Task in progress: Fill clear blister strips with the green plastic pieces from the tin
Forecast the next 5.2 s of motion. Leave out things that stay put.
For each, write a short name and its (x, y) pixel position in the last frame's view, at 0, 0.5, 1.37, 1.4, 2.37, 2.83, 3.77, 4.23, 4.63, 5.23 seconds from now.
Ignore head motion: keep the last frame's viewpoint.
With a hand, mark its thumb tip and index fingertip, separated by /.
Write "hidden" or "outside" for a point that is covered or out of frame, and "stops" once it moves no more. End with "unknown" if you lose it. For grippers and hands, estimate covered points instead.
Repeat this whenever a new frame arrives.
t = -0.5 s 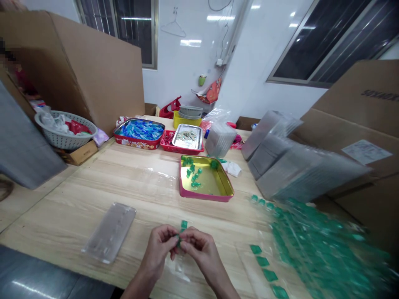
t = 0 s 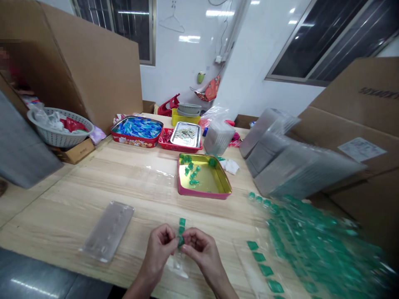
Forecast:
green plastic piece: (181, 240) (183, 247) (190, 259) (192, 258) (183, 247) (187, 244) (180, 249) stops
green plastic piece: hidden hidden hidden hidden hidden hidden hidden (200, 180) (180, 223) (175, 238)
green plastic piece: hidden hidden hidden hidden hidden hidden hidden (200, 177) (183, 217) (199, 229)
left hand: (181, 240)/(174, 243) (183, 240)/(179, 251) (174, 246)/(176, 253) (172, 242)/(174, 249) (177, 260)/(183, 249) (164, 246)/(168, 236) unknown
right hand: (181, 247)/(182, 240) (183, 250)/(183, 250) (197, 263)/(190, 263) (197, 262)/(191, 261) (184, 251)/(181, 242) (185, 248)/(183, 248) (199, 182)/(191, 182) (198, 180)/(197, 178) (183, 224)/(182, 215) (197, 232)/(197, 226)

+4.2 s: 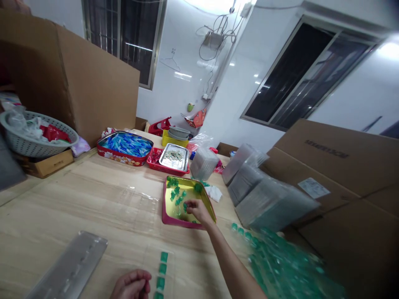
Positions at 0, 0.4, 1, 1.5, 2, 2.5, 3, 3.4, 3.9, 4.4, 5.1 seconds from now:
green plastic piece: (185, 208) (164, 258) (155, 277) (157, 284) (156, 287) (156, 289) (153, 291) (150, 295) outside outside outside
green plastic piece: (186, 204) (168, 253) (182, 266) stops
right hand: (184, 207)/(183, 205) (166, 266)/(165, 252) (179, 274)/(180, 266) (160, 297)/(161, 294) (160, 298)/outside outside outside outside outside outside outside

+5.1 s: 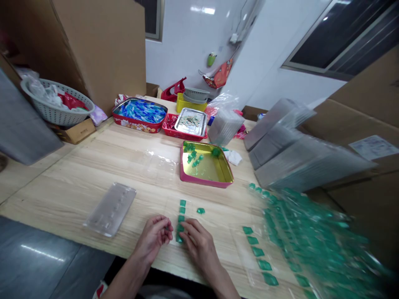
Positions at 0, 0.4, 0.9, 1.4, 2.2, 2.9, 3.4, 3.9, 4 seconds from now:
clear blister strip: (180, 222) (180, 222) (180, 222) (250, 228) (248, 206) stops
clear blister strip: hidden hidden hidden hidden (121, 213) (173, 216) (178, 222) stops
green plastic piece: (180, 228) (180, 228) (180, 228) (252, 239) (247, 215) stops
green plastic piece: (179, 238) (179, 242) (179, 242) (256, 252) (248, 222) stops
green plastic piece: (201, 210) (201, 210) (201, 210) (201, 210) (201, 210) (201, 210) (201, 211) (191, 214) (189, 214)
right hand: (183, 234)/(178, 228) (184, 230)/(175, 231) (201, 235)/(195, 224) (274, 230)/(264, 223) (206, 210)/(200, 209) (176, 235)/(171, 233) (212, 210)/(205, 206) (194, 212)/(193, 209) (192, 214)/(191, 210)

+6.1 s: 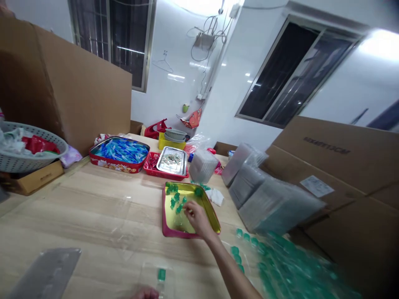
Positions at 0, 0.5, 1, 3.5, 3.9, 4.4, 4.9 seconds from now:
green plastic piece: hidden (186, 208) (183, 218) (159, 289) stops
green plastic piece: hidden hidden hidden (181, 247) outside outside outside
green plastic piece: hidden hidden hidden (176, 248) outside outside outside
right hand: (187, 213)/(182, 212) (189, 209)/(186, 210) (183, 219)/(183, 217) (174, 252)/(173, 245) outside outside outside

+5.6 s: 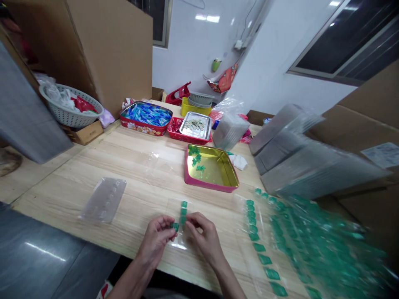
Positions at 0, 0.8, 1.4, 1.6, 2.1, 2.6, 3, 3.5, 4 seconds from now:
green plastic piece: (175, 226) (184, 239) (184, 235) (184, 235) (185, 236) (193, 236) (187, 238) (190, 234) (189, 244)
left hand: (177, 230)/(174, 222) (184, 238)/(182, 241) (181, 228)/(177, 234) (181, 227)/(178, 234) (175, 225)/(171, 226) (168, 220)/(163, 223) (181, 229)/(183, 236) (183, 231)/(182, 237) (189, 244)/(186, 249)
right hand: (185, 223)/(182, 221) (182, 248)/(187, 236) (188, 235)/(186, 231) (183, 242)/(182, 234) (187, 240)/(188, 239) (197, 240)/(194, 238) (190, 238)/(187, 238) (192, 235)/(193, 234) (190, 240)/(193, 241)

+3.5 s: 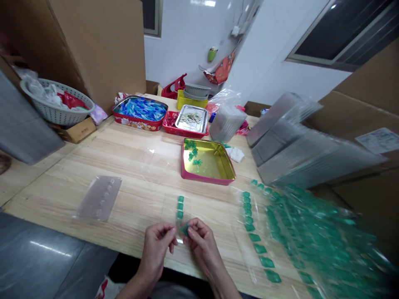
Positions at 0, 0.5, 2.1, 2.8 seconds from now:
green plastic piece: (185, 229) (185, 239) (179, 224) (179, 224)
green plastic piece: hidden hidden (198, 162) (180, 229)
left hand: (179, 226)/(178, 232) (184, 239)/(182, 244) (170, 218)/(169, 220) (181, 225)/(183, 231)
right hand: (187, 230)/(189, 228) (186, 235)/(189, 236) (200, 161)/(197, 162) (183, 228)/(183, 225)

